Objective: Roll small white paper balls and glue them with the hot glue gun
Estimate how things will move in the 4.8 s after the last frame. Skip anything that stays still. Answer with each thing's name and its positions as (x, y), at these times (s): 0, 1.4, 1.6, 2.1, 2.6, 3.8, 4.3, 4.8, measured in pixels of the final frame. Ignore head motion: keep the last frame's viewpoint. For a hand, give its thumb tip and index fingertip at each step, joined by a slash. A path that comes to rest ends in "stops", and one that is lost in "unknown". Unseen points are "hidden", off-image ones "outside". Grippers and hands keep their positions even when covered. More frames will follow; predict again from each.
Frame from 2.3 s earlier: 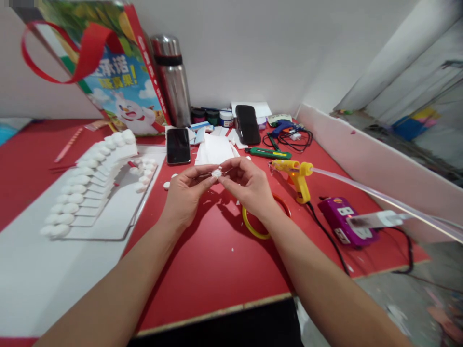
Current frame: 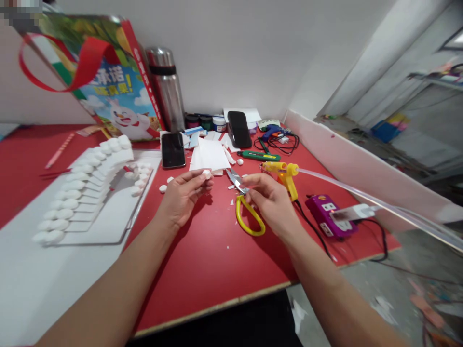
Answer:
yellow hot glue gun: (284, 173) (253, 184) (250, 185) (250, 185) (251, 186) (257, 183) (284, 177) (286, 177)
right hand: (246, 187)/(244, 186) (239, 192)/(241, 205) (240, 194)/(243, 207) (240, 194)/(247, 207) (240, 194)/(245, 207) (243, 190)/(246, 204) (271, 178)/(279, 189) (286, 196)/(294, 184)

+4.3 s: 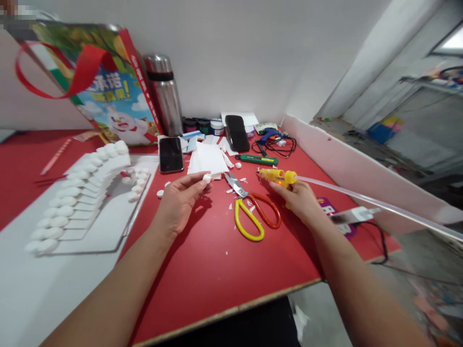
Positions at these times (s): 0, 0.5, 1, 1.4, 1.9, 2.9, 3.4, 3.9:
small white paper ball: (207, 178) (210, 180) (214, 184) (217, 185) stops
left hand: (210, 181)/(207, 174) (211, 182)/(209, 176) (219, 187)/(217, 178) (222, 189)/(220, 180) stops
right hand: (270, 182)/(277, 192) (284, 199)/(292, 187) (220, 184)/(218, 183) (224, 187)/(223, 187) (226, 187)/(225, 189) stops

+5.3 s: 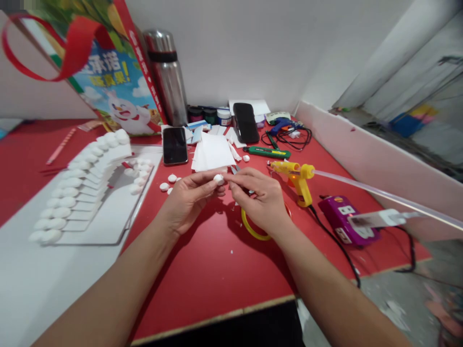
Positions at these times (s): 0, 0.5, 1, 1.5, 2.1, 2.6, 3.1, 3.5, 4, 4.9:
left hand: (223, 182)/(224, 173) (224, 182)/(223, 175) (225, 181)/(222, 174) (225, 182)/(221, 175) (228, 187)/(221, 179) (230, 189)/(221, 182) stops
right hand: (235, 185)/(220, 178) (234, 186)/(220, 180) (233, 186)/(221, 180) (234, 186)/(222, 183) (237, 186)/(226, 187) (237, 185)/(227, 188) (239, 183)/(227, 184) (237, 185)/(226, 187) (237, 186)/(226, 189) (238, 182)/(227, 184)

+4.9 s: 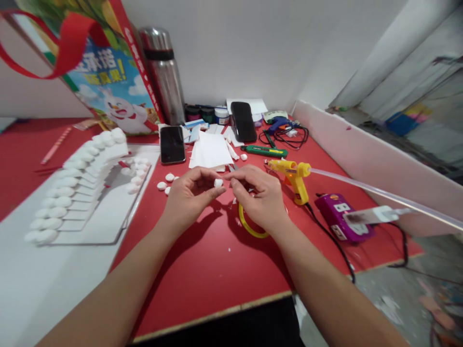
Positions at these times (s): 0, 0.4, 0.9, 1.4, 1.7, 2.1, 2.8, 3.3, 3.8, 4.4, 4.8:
small white paper ball: (218, 183) (219, 182) (219, 184) (217, 186) (222, 189) (226, 192) (231, 197) (221, 185) (208, 185) (214, 198) (210, 196)
left hand: (228, 188)/(220, 180) (226, 187)/(217, 177) (228, 187)/(218, 172) (227, 188)/(219, 174) (231, 192)/(223, 176) (231, 196)/(229, 175) (237, 203)/(237, 179) (225, 190)/(222, 171) (213, 186)/(208, 187) (219, 201)/(208, 202) (216, 198)/(208, 199)
right hand: (236, 180)/(224, 182) (232, 180)/(220, 178) (231, 187)/(216, 181) (228, 188)/(217, 181) (232, 176)/(238, 184) (233, 171)/(242, 175) (243, 163)/(244, 183) (234, 178)/(230, 169) (237, 172)/(236, 166) (203, 153)/(188, 134) (190, 147)/(173, 128)

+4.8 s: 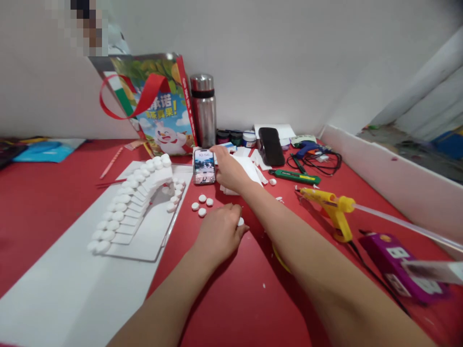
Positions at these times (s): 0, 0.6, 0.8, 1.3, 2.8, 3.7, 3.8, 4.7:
small white paper ball: (240, 222) (236, 210) (234, 203) hidden (239, 207) (235, 208) stops
left hand: (246, 225)/(237, 225) (232, 211)/(237, 216) (235, 207)/(238, 204) (243, 213)/(252, 205) (242, 213)/(243, 205) (234, 210)/(236, 212) stops
right hand: (221, 171)/(208, 154) (236, 177)/(228, 167) (240, 187)/(247, 196) (242, 206)/(246, 212) (238, 175)/(231, 166) (230, 168)/(222, 159) (234, 173)/(228, 163) (218, 169)/(209, 161)

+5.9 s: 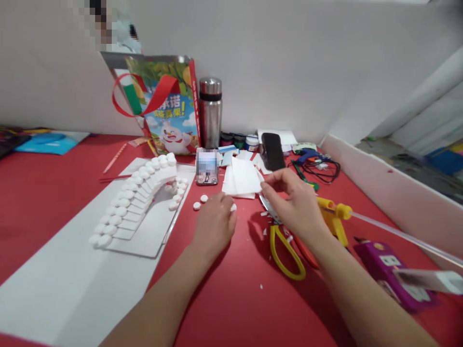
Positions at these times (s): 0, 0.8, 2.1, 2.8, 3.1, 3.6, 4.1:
small white paper ball: (234, 207) hidden (198, 195) stops
white paper sheet: (245, 176) (245, 176) (245, 176) (245, 176) (244, 177) (245, 179) (267, 200)
left hand: (231, 208)/(233, 211) (228, 204)/(230, 202) (241, 208)/(242, 215) (245, 214)/(243, 218) (245, 214)/(243, 219) (244, 212)/(242, 217) (246, 192)/(246, 191)
right hand: (264, 184)/(268, 187) (277, 191)/(279, 204) (252, 192)/(252, 194) (246, 192)/(248, 188) (247, 194)/(249, 194) (255, 187)/(255, 192) (292, 200)/(290, 196)

